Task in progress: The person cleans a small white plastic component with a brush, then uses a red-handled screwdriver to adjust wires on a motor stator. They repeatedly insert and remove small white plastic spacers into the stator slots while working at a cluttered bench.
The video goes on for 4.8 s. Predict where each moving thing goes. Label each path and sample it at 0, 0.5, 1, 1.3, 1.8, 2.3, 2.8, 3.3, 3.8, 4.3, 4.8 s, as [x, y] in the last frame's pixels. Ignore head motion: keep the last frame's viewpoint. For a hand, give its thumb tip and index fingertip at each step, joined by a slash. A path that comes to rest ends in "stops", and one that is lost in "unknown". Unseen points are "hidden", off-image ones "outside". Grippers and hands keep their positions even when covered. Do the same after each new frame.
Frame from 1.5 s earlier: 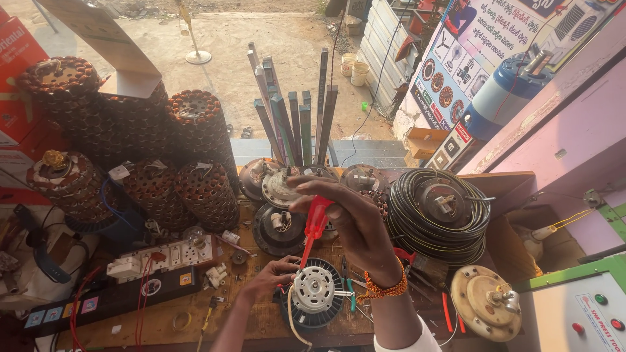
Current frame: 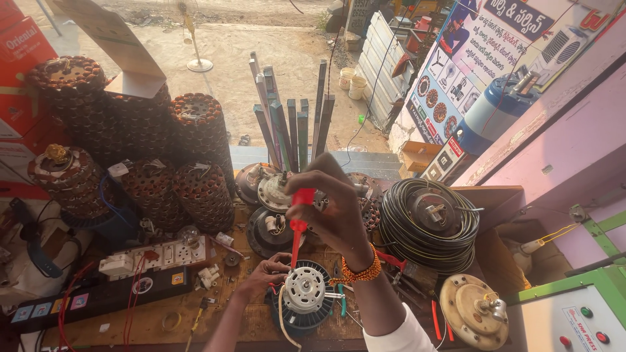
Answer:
red-handled screwdriver: [298, 225] [299, 227] [292, 232] [289, 217] [293, 208] [291, 206] [297, 190] [408, 194] [362, 239] [355, 213] [357, 203]
small metal bolt: [291, 273] [291, 273] [291, 273] [291, 273] [291, 273] [291, 273] [291, 273] [291, 273] [291, 273] [290, 260] [288, 245]
left hand: [288, 277]/[294, 270] [289, 278]/[296, 271] [290, 278]/[296, 271] [289, 278]/[295, 271] [289, 272]/[293, 264] [293, 277]/[296, 269] [280, 258]/[284, 263] [280, 251]/[283, 258] [273, 253]/[278, 262] [274, 254]/[279, 264] [263, 247]/[272, 257]
right hand: [284, 201]/[286, 186] [288, 205]/[288, 189] [281, 218]/[273, 195] [294, 194]/[277, 170] [312, 185]/[290, 177] [318, 191]/[305, 185] [334, 165]/[327, 152] [460, 166]/[443, 165] [318, 217]/[326, 225] [294, 265]/[299, 251] [297, 245]/[300, 237]

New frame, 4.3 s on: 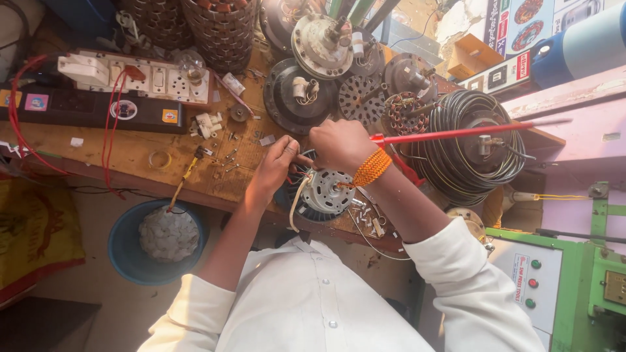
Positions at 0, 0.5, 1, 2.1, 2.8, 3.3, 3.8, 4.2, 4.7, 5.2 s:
red-handled screwdriver: [421, 137] [444, 136] [386, 156] [404, 171] [405, 173] [403, 176] [423, 190] [463, 208] [391, 210] [385, 206]
small metal bolt: [320, 162] [329, 151] [340, 136] [376, 148] [382, 155] [369, 160] hidden hidden hidden hidden
left hand: [295, 143]/[298, 156] [287, 132]/[294, 147] [317, 126]/[332, 124] [368, 152]/[379, 140] [366, 177]/[383, 150] [361, 166]/[353, 101] [328, 144]/[335, 127] [223, 159]/[215, 143] [226, 149]/[223, 141] [248, 163]/[247, 155]
right hand: [318, 167]/[328, 152] [339, 156]/[345, 147] [358, 146]/[359, 133] [382, 154]/[386, 147] [379, 162]/[380, 154] [378, 166]/[379, 158] [442, 160]/[431, 162] [544, 231]/[528, 229] [392, 245]/[399, 238] [379, 240]/[387, 231]

